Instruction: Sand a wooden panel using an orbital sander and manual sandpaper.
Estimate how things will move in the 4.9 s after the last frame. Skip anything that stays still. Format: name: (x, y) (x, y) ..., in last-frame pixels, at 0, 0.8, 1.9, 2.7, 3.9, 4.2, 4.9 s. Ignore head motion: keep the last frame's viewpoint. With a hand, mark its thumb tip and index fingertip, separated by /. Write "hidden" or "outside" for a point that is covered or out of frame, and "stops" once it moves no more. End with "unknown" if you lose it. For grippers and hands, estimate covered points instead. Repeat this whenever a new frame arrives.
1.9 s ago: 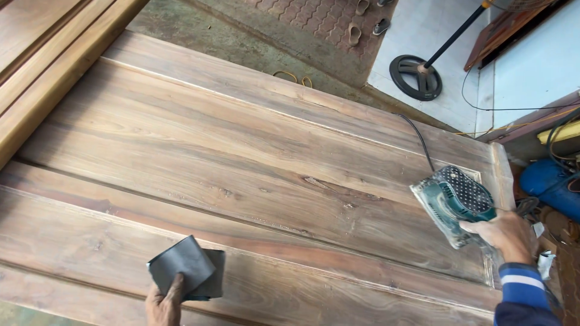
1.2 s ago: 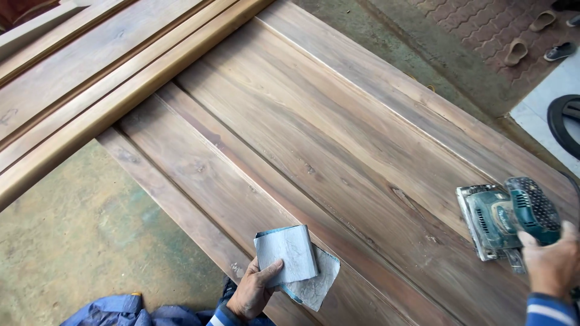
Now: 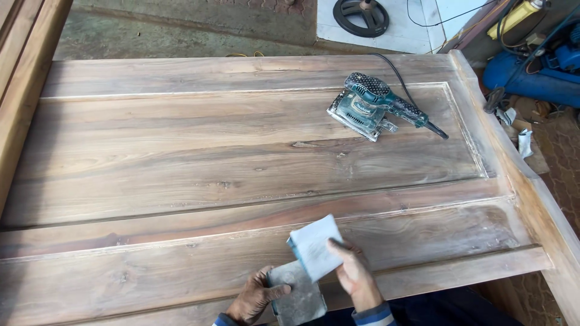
pale blue folded sandpaper: (317, 246) (335, 213) (293, 218) (376, 209) (274, 217) (328, 222) (245, 232)
worn gray folded sandpaper: (296, 293) (237, 227) (239, 226) (217, 223) (165, 234) (87, 251) (85, 242)
left hand: (284, 284)/(285, 271) (257, 234)/(253, 211) (261, 233)/(258, 211) (223, 237)/(232, 212) (182, 246)/(177, 219) (107, 259)/(110, 231) (103, 251)/(101, 224)
right hand: (331, 243)/(329, 238) (323, 226)/(321, 210) (300, 224)/(294, 210) (361, 223)/(363, 205) (272, 231)/(267, 214) (310, 232)/(307, 215) (239, 247)/(237, 229)

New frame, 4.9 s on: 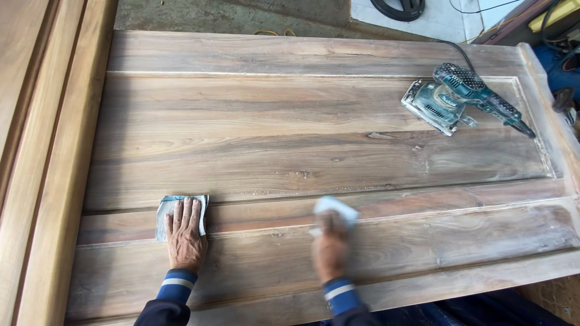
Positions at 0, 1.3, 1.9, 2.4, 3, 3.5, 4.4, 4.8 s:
pale blue folded sandpaper: (334, 216) (299, 209) (268, 211) (246, 223) (308, 212) (418, 203) (570, 190) outside
worn gray folded sandpaper: (182, 216) (181, 217) (177, 218) (179, 218) (189, 214) (374, 197) (380, 206) (379, 205)
left hand: (197, 226)/(197, 200) (196, 228)/(194, 200) (194, 228)/(190, 201) (202, 228)/(193, 202) (212, 217)/(206, 198) (379, 213)/(389, 187) (391, 218)/(391, 196) (389, 217)/(389, 194)
right hand: (325, 229)/(328, 212) (299, 220)/(292, 207) (267, 224)/(260, 211) (250, 234)/(241, 223) (313, 222)/(309, 208) (418, 214)/(419, 195) (542, 196)/(547, 185) (564, 196)/(561, 181)

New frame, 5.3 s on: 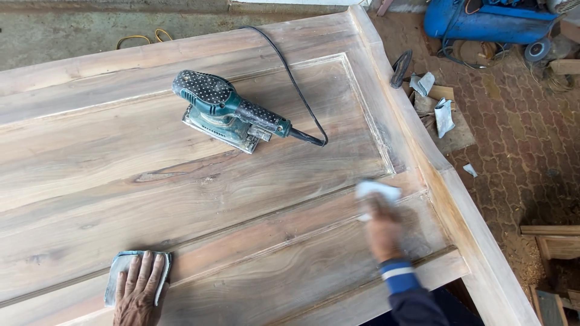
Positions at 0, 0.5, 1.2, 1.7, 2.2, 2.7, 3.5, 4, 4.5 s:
pale blue folded sandpaper: (377, 197) (387, 203) (406, 188) (400, 186) (354, 214) (241, 237) (393, 266) (406, 301) (422, 278)
worn gray folded sandpaper: (138, 277) (137, 279) (322, 227) (233, 235) (94, 291) outside outside outside outside
left hand: (166, 284)/(159, 258) (167, 285)/(159, 258) (329, 249)/(343, 223) (236, 253)/(254, 225) (111, 303)/(120, 272) outside/(22, 305) outside/(91, 315) outside outside
right hand: (359, 215)/(359, 199) (366, 220)/(366, 201) (388, 197)/(389, 186) (379, 196)/(383, 181) (338, 220)/(339, 211) (217, 256)/(206, 239) (382, 273)/(381, 270) (391, 322)/(383, 296) (414, 305)/(405, 284)

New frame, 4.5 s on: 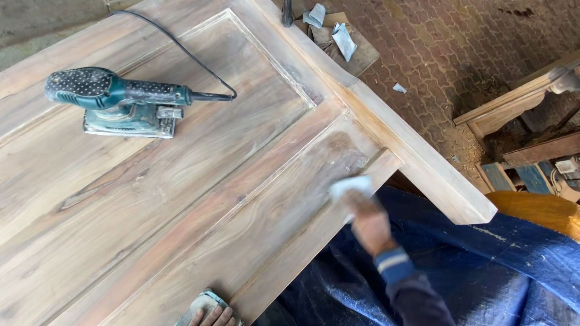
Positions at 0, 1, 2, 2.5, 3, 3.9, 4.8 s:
pale blue folded sandpaper: (351, 193) (351, 203) outside outside outside outside outside
worn gray folded sandpaper: (208, 310) (269, 267) outside outside outside outside outside
left hand: (235, 323)/(241, 312) (289, 284)/(297, 267) outside outside outside outside outside
right hand: (353, 218)/(338, 203) (360, 221)/(347, 207) outside outside outside outside outside

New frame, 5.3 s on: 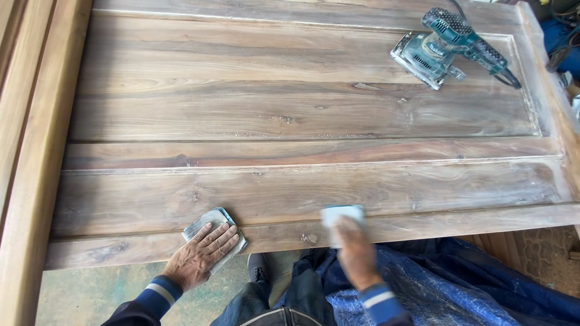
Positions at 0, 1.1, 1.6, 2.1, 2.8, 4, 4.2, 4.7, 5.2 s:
pale blue folded sandpaper: (343, 222) (354, 233) (380, 235) (453, 240) (579, 236) outside (522, 231) (548, 237) (520, 197)
worn gray folded sandpaper: (215, 235) (209, 235) (271, 234) (386, 234) (427, 231) (463, 235) (461, 235) (447, 230) (441, 229)
left hand: (219, 259)/(241, 233) (218, 259)/(238, 231) (265, 254)/(296, 237) (394, 253)/(412, 243) (433, 248)/(441, 244) (470, 255)/(484, 248) (467, 253)/(482, 245) (452, 250)/(466, 242) (447, 252)/(462, 242)
right hand: (343, 237)/(335, 222) (348, 249)/(341, 237) (382, 252)/(375, 235) (453, 255)/(455, 237) (564, 248)/(568, 233) (569, 241)/(577, 229) (523, 247)/(530, 229) (550, 244)/(552, 232) (513, 213)/(513, 199)

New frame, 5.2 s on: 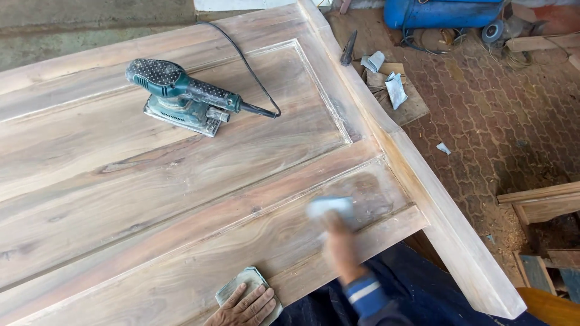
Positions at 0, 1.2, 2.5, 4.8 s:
pale blue folded sandpaper: (330, 212) (318, 212) (347, 215) hidden
worn gray folded sandpaper: (248, 294) (242, 299) (211, 279) (286, 217)
left hand: (259, 320)/(272, 302) outside/(268, 305) (213, 304)/(230, 278) (281, 236)/(290, 220)
right hand: (329, 234)/(322, 219) (332, 221)/(316, 213) (337, 231)/(335, 219) unknown

